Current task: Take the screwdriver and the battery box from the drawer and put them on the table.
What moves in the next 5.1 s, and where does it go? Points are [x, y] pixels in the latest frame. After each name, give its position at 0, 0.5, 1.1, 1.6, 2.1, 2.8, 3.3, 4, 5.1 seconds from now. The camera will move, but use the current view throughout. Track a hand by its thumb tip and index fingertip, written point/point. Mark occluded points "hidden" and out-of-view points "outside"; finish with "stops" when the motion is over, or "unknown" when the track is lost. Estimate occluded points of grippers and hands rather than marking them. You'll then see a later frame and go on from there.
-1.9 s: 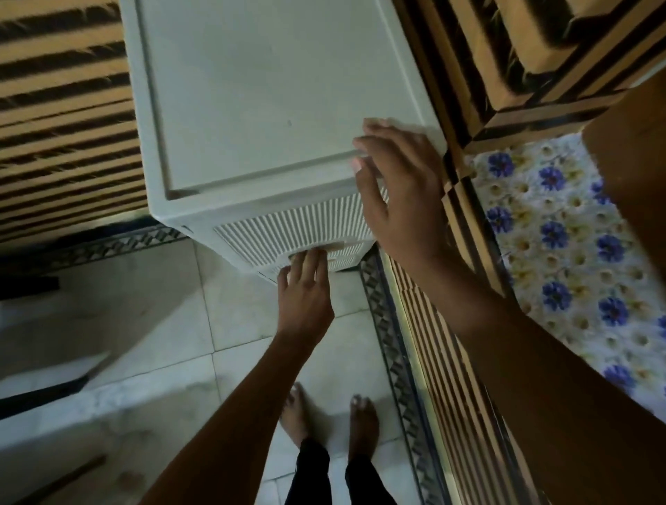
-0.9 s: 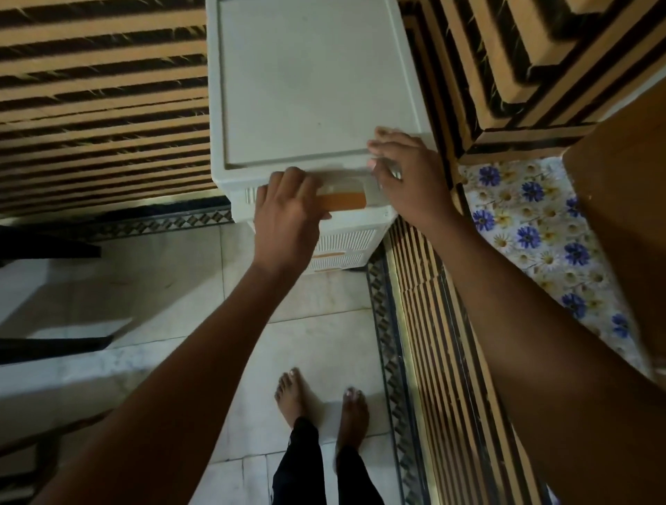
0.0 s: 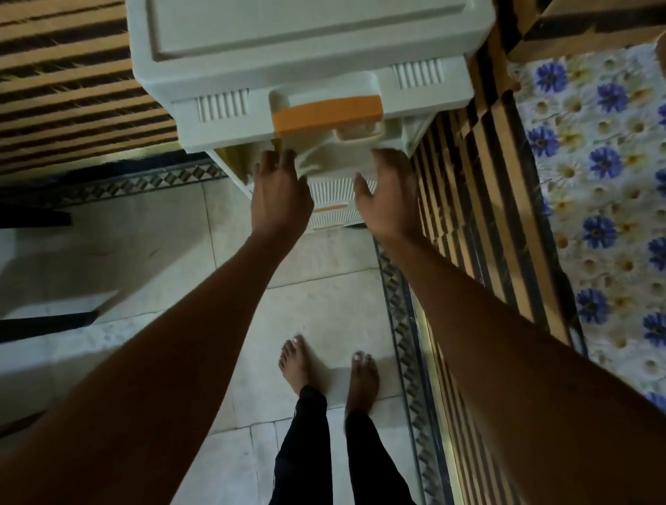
white ribbed drawer flap with orange handle: [323, 99] [323, 99] [323, 99] [323, 99] [323, 99] [311, 80] [339, 176] [329, 120] outside
yellow screwdriver: hidden hidden [326, 225] [320, 80] outside outside stops
cream plastic box with batteries: [357, 131] [372, 153] [396, 188] [443, 32] outside outside stops
right hand: [357, 176]/[372, 150] [326, 128]/[360, 115] [366, 226]/[440, 183] [391, 117]/[531, 28] outside [335, 126]/[344, 97] [359, 289]/[361, 270] [324, 176]/[329, 170] [389, 31]/[423, 4]

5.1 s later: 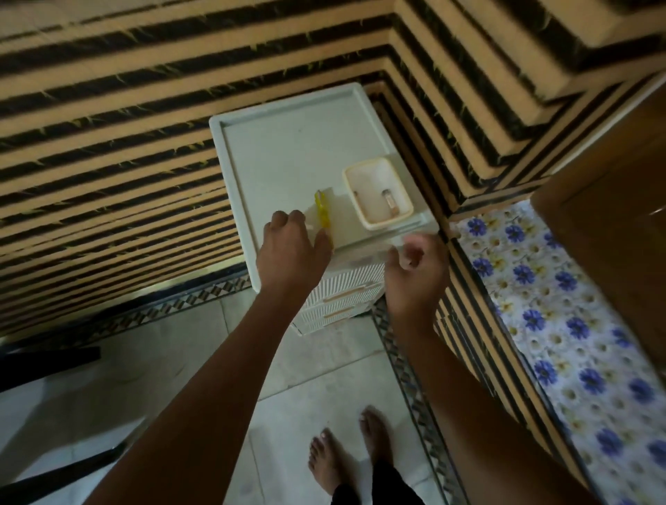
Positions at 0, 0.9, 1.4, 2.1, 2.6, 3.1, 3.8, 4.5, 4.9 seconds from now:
yellow screwdriver: [324, 216] [310, 248] [143, 487] hidden hidden hidden hidden outside outside
cream plastic box with batteries: [378, 194] [350, 233] [203, 404] hidden hidden hidden hidden outside outside
left hand: [322, 231]/[302, 224] [313, 245]/[322, 243] [130, 489]/[142, 486] unknown
right hand: [390, 253]/[404, 242] [334, 252]/[371, 219] [219, 406]/[211, 396] unknown

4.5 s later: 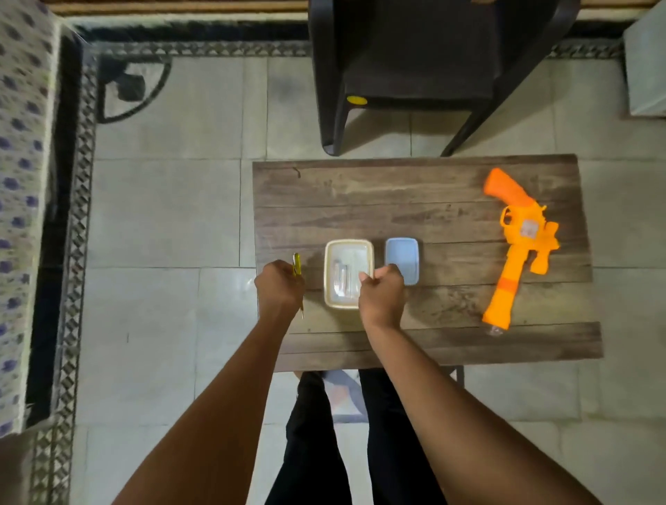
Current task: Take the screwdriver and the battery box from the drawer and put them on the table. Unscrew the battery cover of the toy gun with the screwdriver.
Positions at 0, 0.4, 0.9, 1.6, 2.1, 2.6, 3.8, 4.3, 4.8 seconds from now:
cream plastic box with batteries: [349, 274] [341, 261] stops
left hand: [292, 275]/[297, 276] [301, 271]/[292, 266] [305, 267]/[294, 263] [299, 260]/[298, 259] [664, 382]/[655, 377] outside outside outside outside
right hand: [365, 274]/[372, 279] [358, 272]/[359, 265] [355, 270]/[368, 257] [369, 281]/[372, 262] outside unknown

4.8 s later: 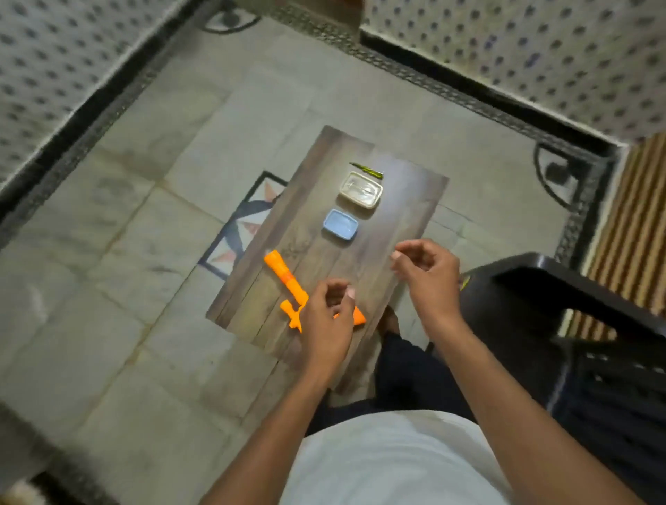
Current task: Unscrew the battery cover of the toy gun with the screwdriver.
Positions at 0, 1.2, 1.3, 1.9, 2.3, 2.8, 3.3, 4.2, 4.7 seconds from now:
yellow screwdriver: [367, 171] [367, 171] [367, 171] [367, 171] [367, 171] [367, 171] [382, 168] [337, 266] [335, 264]
left hand: [349, 290]/[350, 284] [326, 264]/[320, 262] [335, 260]/[326, 258] [355, 257]/[335, 256] [355, 257]/[335, 257] [362, 256]/[342, 256] [359, 264]/[349, 260] [330, 301]/[307, 325] [332, 295]/[314, 308]
right hand: [398, 255]/[396, 251] [344, 219]/[340, 216] [345, 217]/[341, 215] [346, 235]/[343, 233] [363, 232]/[361, 228] [400, 185]/[389, 174] [397, 176]/[395, 175] [347, 261]/[343, 254] [345, 259]/[342, 255]

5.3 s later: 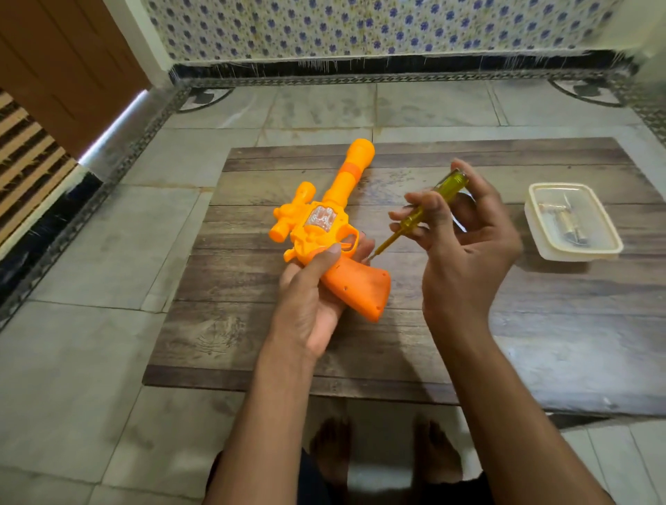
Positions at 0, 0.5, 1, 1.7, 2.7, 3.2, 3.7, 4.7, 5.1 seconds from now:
yellow screwdriver: [418, 213] [410, 225] [397, 229] [384, 237] [383, 243] [383, 246] [385, 242] [382, 233] [387, 235]
left hand: [342, 251]/[341, 230] [362, 250]/[350, 221] [364, 252]/[350, 220] [356, 254]/[343, 225] stops
right hand: [438, 196]/[456, 170] [413, 222]/[441, 175] [398, 229]/[423, 178] [374, 232]/[390, 201] [377, 224]/[387, 206] [389, 224]/[387, 204] [391, 220]/[403, 186] [391, 220]/[398, 183] [398, 224]/[398, 188]

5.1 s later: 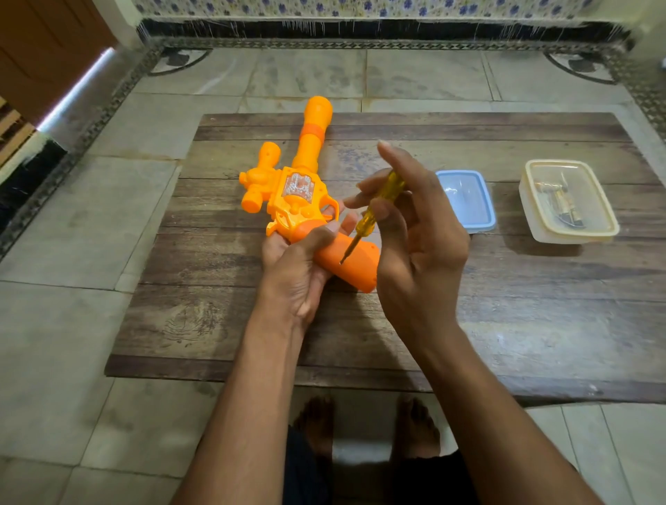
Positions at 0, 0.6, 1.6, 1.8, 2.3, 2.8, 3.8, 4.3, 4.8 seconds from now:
right hand: [385, 201]/[386, 160] [373, 207]/[377, 172] [386, 194]/[402, 182] [369, 192]/[394, 175] [376, 193]/[384, 167] [397, 197]/[391, 163] [369, 195]/[389, 155] [381, 198]/[402, 151] [385, 203]/[404, 147]

